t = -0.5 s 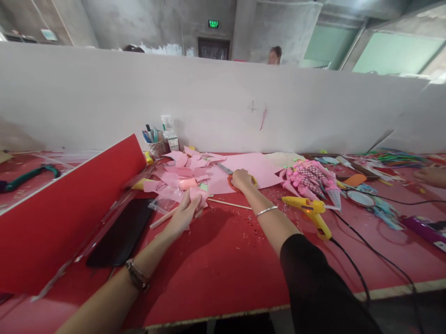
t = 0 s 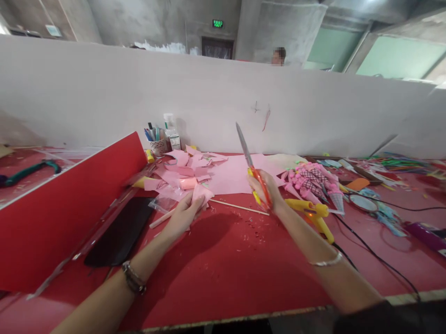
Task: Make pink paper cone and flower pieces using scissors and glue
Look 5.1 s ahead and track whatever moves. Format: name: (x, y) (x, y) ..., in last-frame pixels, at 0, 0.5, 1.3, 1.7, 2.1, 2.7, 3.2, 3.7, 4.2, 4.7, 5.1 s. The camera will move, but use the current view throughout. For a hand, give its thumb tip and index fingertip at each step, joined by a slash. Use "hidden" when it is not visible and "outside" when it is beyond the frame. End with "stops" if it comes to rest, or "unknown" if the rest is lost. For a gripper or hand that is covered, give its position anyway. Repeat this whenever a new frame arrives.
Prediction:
pink paper cone: (201, 193) (195, 177) (199, 170) (199, 171) (206, 183) (211, 192) (210, 189) (179, 156) (178, 186) (201, 219) (202, 211)
scissors with yellow and red handles: (254, 174) (253, 196) (249, 209) (251, 209) (250, 209) (247, 212) (245, 213) (238, 218) (243, 207) stops
left hand: (206, 196)/(202, 205) (205, 180)/(191, 189) (211, 175)/(198, 186) (209, 176)/(197, 187) (216, 187)/(205, 195) (221, 196)/(210, 203) (224, 189)/(222, 194) (186, 160)/(183, 159) (193, 192)/(183, 190) (214, 228)/(203, 226) (212, 221)/(198, 219)
right hand: (243, 177)/(243, 179) (247, 213)/(254, 209) (243, 223)/(259, 223) (242, 222)/(262, 222) (241, 225)/(252, 221) (239, 228)/(251, 222) (236, 230)/(254, 226) (235, 229)/(243, 223) (243, 215)/(245, 212) (245, 213)/(246, 208) (243, 217)/(244, 209)

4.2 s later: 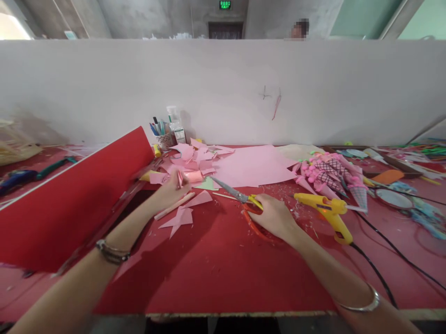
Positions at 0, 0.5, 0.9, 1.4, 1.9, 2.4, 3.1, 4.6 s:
pink paper cone: (180, 179) (203, 213) (204, 204) (205, 213) (208, 218) (209, 228) (204, 221) (207, 218)
scissors with yellow and red handles: (247, 201) (250, 199) (248, 203) (247, 204) (244, 178) (234, 201) (237, 207) (237, 207)
left hand: (195, 185)/(185, 183) (215, 222)/(205, 219) (214, 215)/(200, 213) (205, 219)/(197, 225) (203, 222)/(194, 225) (204, 221)/(199, 228) (203, 215)/(197, 225) (198, 216)/(205, 223)
right hand: (248, 210)/(250, 206) (250, 208)/(252, 202) (248, 211)/(250, 204) (247, 211)/(250, 206) (243, 184)/(246, 181) (232, 205)/(238, 205) (243, 182)/(243, 165) (269, 159)/(273, 157)

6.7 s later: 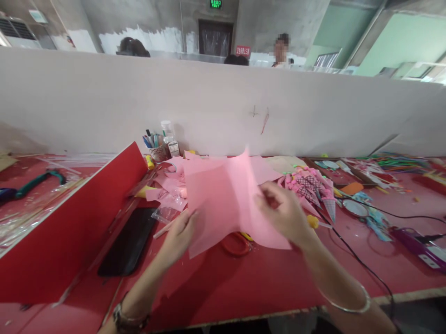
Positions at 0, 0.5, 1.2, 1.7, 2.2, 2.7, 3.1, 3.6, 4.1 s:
pink paper sheet: (232, 201) (211, 200) (226, 218) (229, 223) (228, 222) (224, 228) (223, 230) (222, 232) (223, 243)
left hand: (201, 212)/(200, 222) (202, 211)/(200, 224) (203, 227)/(195, 245) (219, 250)/(223, 244) (218, 262)/(226, 249) (212, 229)/(214, 237) (212, 230)/(215, 232) (211, 229)/(209, 242) (211, 231)/(215, 227)
right hand: (254, 196)/(257, 204) (222, 207)/(219, 202) (243, 203)/(241, 201) (245, 206)/(242, 204) (243, 210)/(242, 208) (239, 214)/(237, 213) (238, 214)/(235, 213) (237, 215)/(235, 216) (248, 206)/(243, 217)

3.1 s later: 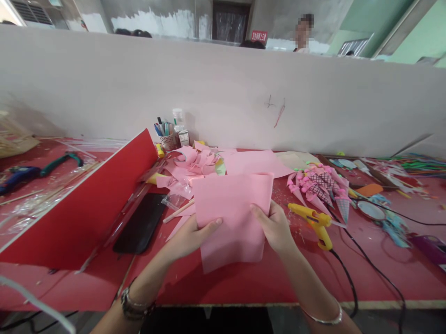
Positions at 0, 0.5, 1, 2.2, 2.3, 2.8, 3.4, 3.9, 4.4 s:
pink paper sheet: (233, 220) (232, 222) (233, 232) (232, 240) (232, 249) (246, 273) (234, 286) (213, 267) (229, 267)
left hand: (222, 219)/(224, 222) (221, 218)/(218, 231) (221, 220)/(225, 217) (217, 220)/(218, 222) (214, 217)/(213, 219) (212, 229)/(199, 239) (210, 230)/(208, 240) (190, 226)/(187, 236) (212, 231)/(212, 239)
right hand: (249, 205)/(245, 205) (248, 206)/(245, 207) (260, 198)/(253, 209) (256, 199)/(266, 216) (253, 201)/(266, 217) (233, 223)/(253, 230) (214, 240)/(232, 242) (237, 232)/(253, 239) (236, 225)/(231, 225)

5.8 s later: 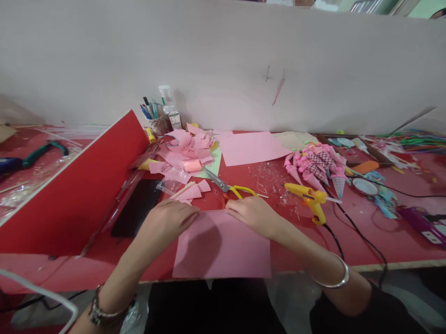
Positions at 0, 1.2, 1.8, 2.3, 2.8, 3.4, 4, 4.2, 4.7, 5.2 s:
pink paper sheet: (222, 244) (225, 250) (218, 251) (218, 250) (218, 250) (235, 246) (236, 235) (230, 240) (222, 257) (213, 260)
left hand: (196, 214)/(196, 220) (208, 219)/(197, 229) (200, 220)/(191, 236) unknown
right hand: (225, 212)/(230, 220) (232, 216)/(234, 223) (241, 214)/(241, 221) (260, 195)/(257, 201) (221, 214)/(224, 219) (240, 210)/(241, 217) (248, 205)/(250, 213) (243, 209)/(244, 216) (229, 212)/(228, 217) (235, 204)/(234, 194)

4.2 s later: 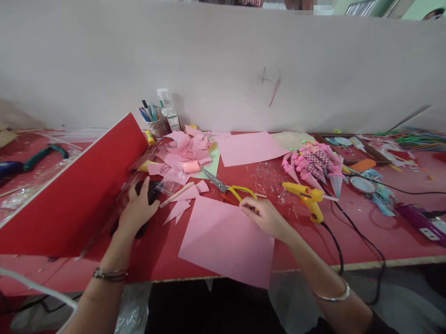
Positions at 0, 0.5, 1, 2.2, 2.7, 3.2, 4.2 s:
scissors with yellow and red handles: (228, 190) (228, 190) (227, 190) (237, 158) stops
pink paper sheet: (228, 238) (220, 256) (211, 259) (211, 249) (220, 245) (213, 248) (241, 226)
left hand: (155, 196)/(145, 178) (197, 222)/(197, 234) (190, 223)/(191, 235) (195, 211)/(195, 219) (202, 212)/(202, 219) (192, 214)/(191, 221) (184, 210)/(184, 212)
right hand: (241, 208)/(242, 215) (227, 212)/(226, 217) (233, 204)/(232, 194) (207, 210)/(205, 211) (229, 212)/(228, 218) (251, 203)/(248, 208) (262, 206)/(264, 215)

